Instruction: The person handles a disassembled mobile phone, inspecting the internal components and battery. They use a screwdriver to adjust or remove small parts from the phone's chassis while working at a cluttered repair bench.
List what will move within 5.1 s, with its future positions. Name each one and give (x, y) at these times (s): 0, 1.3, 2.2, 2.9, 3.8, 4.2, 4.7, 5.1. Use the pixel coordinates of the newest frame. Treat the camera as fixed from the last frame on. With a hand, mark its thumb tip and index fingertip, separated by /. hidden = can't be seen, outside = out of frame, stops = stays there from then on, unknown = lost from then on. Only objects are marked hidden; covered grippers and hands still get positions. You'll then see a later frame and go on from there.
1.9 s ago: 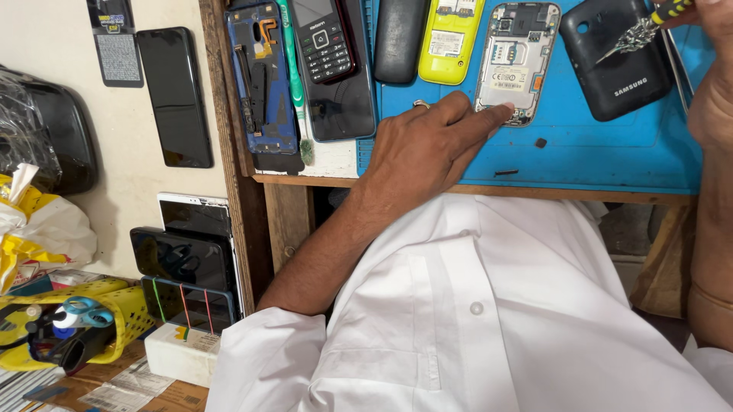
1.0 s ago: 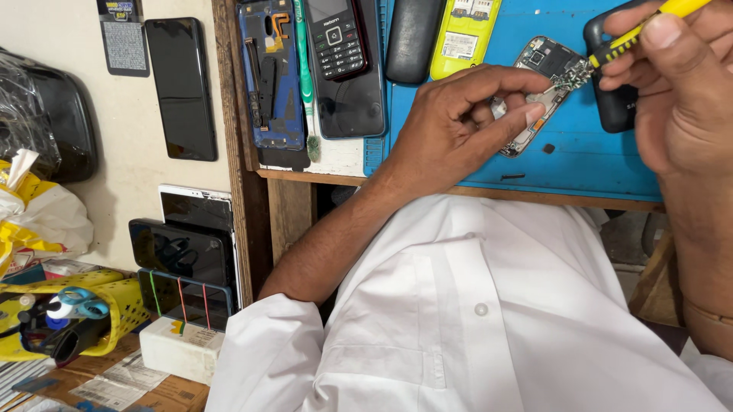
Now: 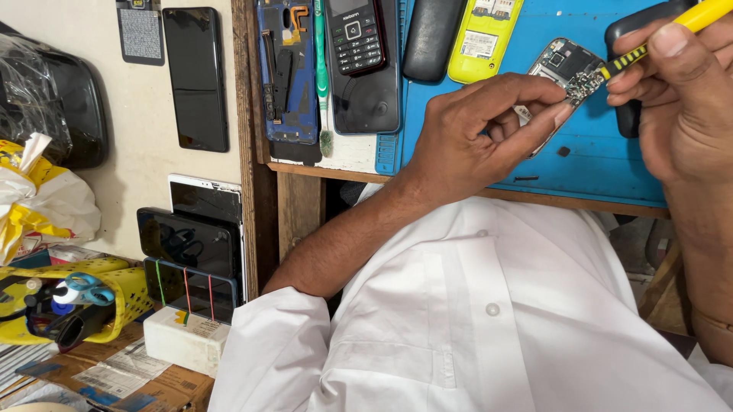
yellow and black screwdriver: (673, 32) (691, 32) (685, 56) (679, 59) (629, 87) (606, 93) (678, 51) (731, 10)
left hand: (559, 117)/(555, 98) (541, 118)/(543, 106) (549, 123)/(538, 105) (548, 122)/(535, 107) (529, 117)/(516, 103) (526, 117)/(514, 107) (536, 115)/(514, 110) (530, 108)/(511, 106)
right hand: (670, 44)/(645, 68) (723, 40)/(681, 58) (660, 70)/(647, 74) (655, 73)/(643, 77) (592, 97)/(720, 24) (578, 107)/(705, 41) (626, 78)/(668, 53) (698, 32)/(688, 29)

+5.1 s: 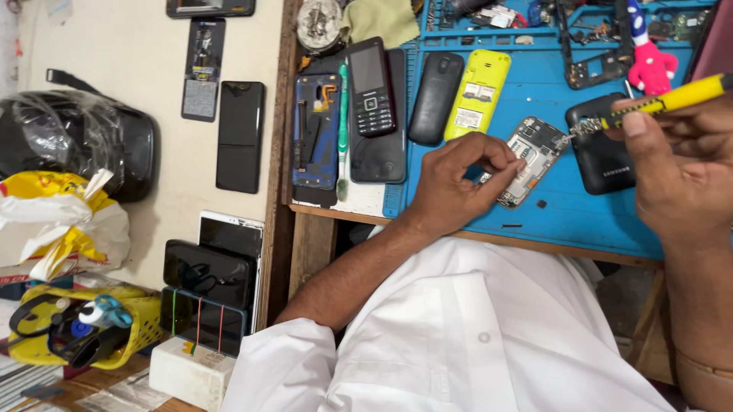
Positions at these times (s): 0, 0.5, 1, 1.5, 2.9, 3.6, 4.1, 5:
yellow and black screwdriver: (662, 103) (688, 85) (652, 102) (643, 105) (632, 109) (629, 116) (611, 112) (609, 119)
left hand: (519, 165)/(503, 163) (542, 195)/(531, 158) (539, 195)/(528, 161) (538, 195)/(527, 161) (538, 194)/(529, 159) (543, 190)/(535, 156) (531, 184)/(534, 168) (521, 178)/(528, 168)
right hand: (641, 116)/(634, 114) (659, 118)/(661, 109) (634, 128)/(717, 77) (622, 122)/(677, 93) (618, 123)/(670, 98) (612, 126)/(609, 128) (599, 124)/(594, 133) (605, 136)/(587, 135)

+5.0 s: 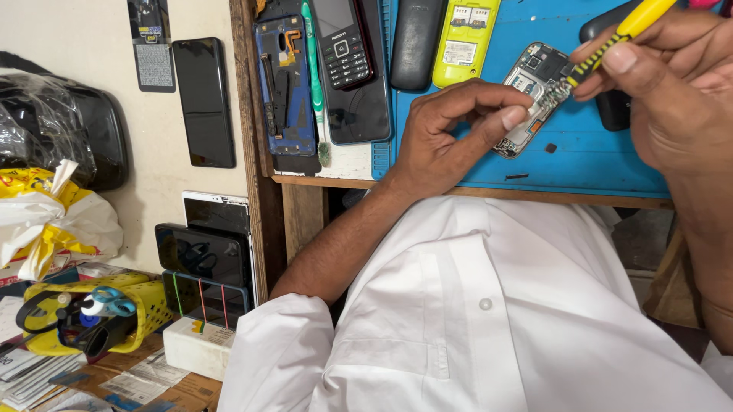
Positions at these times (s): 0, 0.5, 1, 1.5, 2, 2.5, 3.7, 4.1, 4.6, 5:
yellow and black screwdriver: (624, 32) (608, 45) (616, 33) (617, 33) (623, 30) (626, 29) (659, 55) (658, 57) (656, 83) (662, 69)
left hand: (515, 122)/(524, 108) (526, 139)/(521, 119) (531, 124)/(530, 103) (526, 115)/(525, 97) (517, 115)/(525, 91) (516, 119)/(522, 100) (502, 99)/(518, 120) stops
right hand: (619, 56)/(596, 57) (610, 64)/(585, 66) (610, 53)/(591, 59) (609, 54)/(587, 58) (615, 53)/(593, 56) (624, 53)/(600, 59) (643, 77)/(634, 71) (638, 82)/(630, 73) (619, 100)/(624, 90) (628, 88)/(626, 76)

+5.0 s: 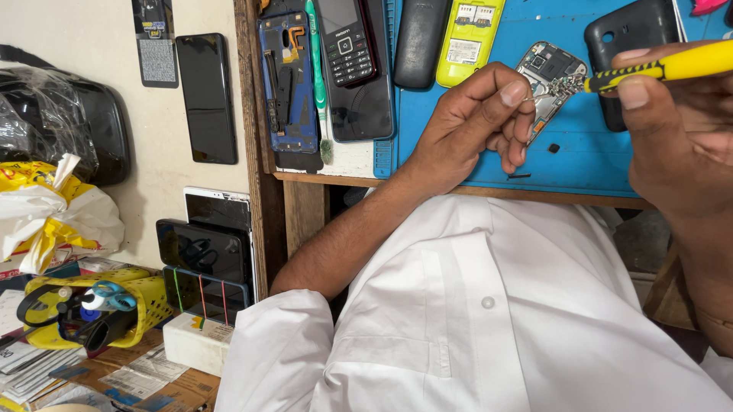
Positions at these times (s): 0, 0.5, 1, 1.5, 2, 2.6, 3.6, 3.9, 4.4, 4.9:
yellow and black screwdriver: (669, 69) (668, 67) (667, 69) (674, 65) (676, 65) (661, 87) (674, 30) (646, 32) (636, 36) (633, 38)
left hand: (506, 92)/(524, 113) (506, 92)/(531, 94) (512, 96)/(529, 81) (515, 105)/(532, 103) (508, 93)/(532, 98) (506, 93)/(531, 97) (535, 119)/(532, 92) (540, 135)/(534, 100) stops
right hand: (635, 87)/(632, 75) (638, 93)/(636, 77) (637, 95)/(634, 83) (640, 82)/(641, 72) (643, 88)/(646, 77) (623, 102)/(632, 93) (664, 62)/(668, 53) (656, 57)/(659, 48) (648, 60)/(653, 50) (641, 62)/(646, 55)

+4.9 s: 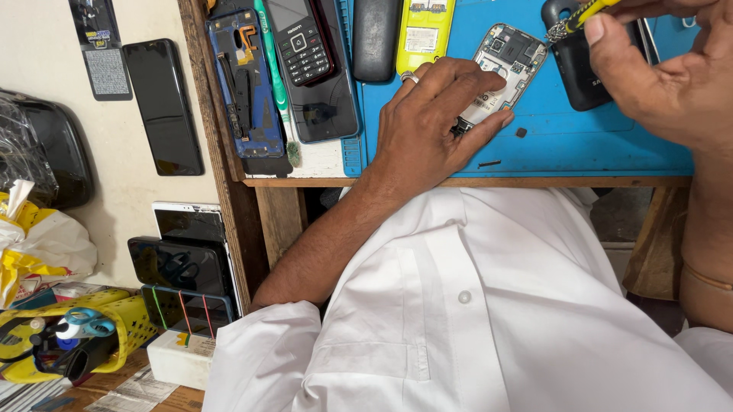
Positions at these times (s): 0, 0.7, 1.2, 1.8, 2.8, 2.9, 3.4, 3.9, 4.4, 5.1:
yellow and black screwdriver: (593, 7) (591, 10) (583, 16) (593, 6) (580, 8) (583, 7) (574, 9) (579, 7) (583, 8) hidden
right hand: (604, 33)/(608, 24) (586, 35)/(590, 28) (575, 41)/(589, 25) (568, 35)/(597, 6) (555, 48)/(595, 8) (553, 44)/(591, 3) (560, 40)/outside (564, 39)/(603, 8) (571, 56)/(607, 14) unknown

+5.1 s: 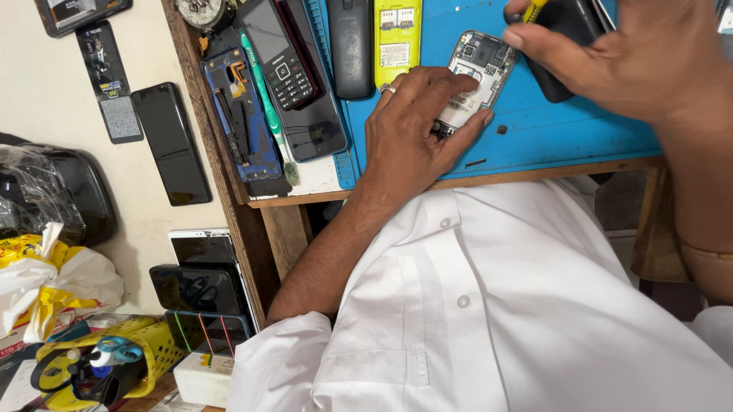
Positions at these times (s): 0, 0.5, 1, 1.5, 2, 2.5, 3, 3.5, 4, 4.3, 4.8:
opened Samsung phone without back cover: (472, 85) (475, 87) (470, 91) (454, 86) (475, 120) (443, 98) (448, 102) (449, 97) (459, 101) (459, 98) (458, 94)
yellow and black screwdriver: hidden hidden hidden outside (542, 2) (546, 3) (529, 13) (545, 7) (531, 18) (531, 17) (525, 20)
left hand: (487, 116)/(473, 84) (498, 127)/(467, 70) (466, 110)/(458, 78) (444, 101)/(453, 74) (467, 132)/(463, 91) (462, 106)/(437, 65) (449, 105)/(440, 59) (472, 130)/(440, 56) (483, 125)/(455, 68) (486, 116)/(456, 63) (488, 116)/(456, 65)

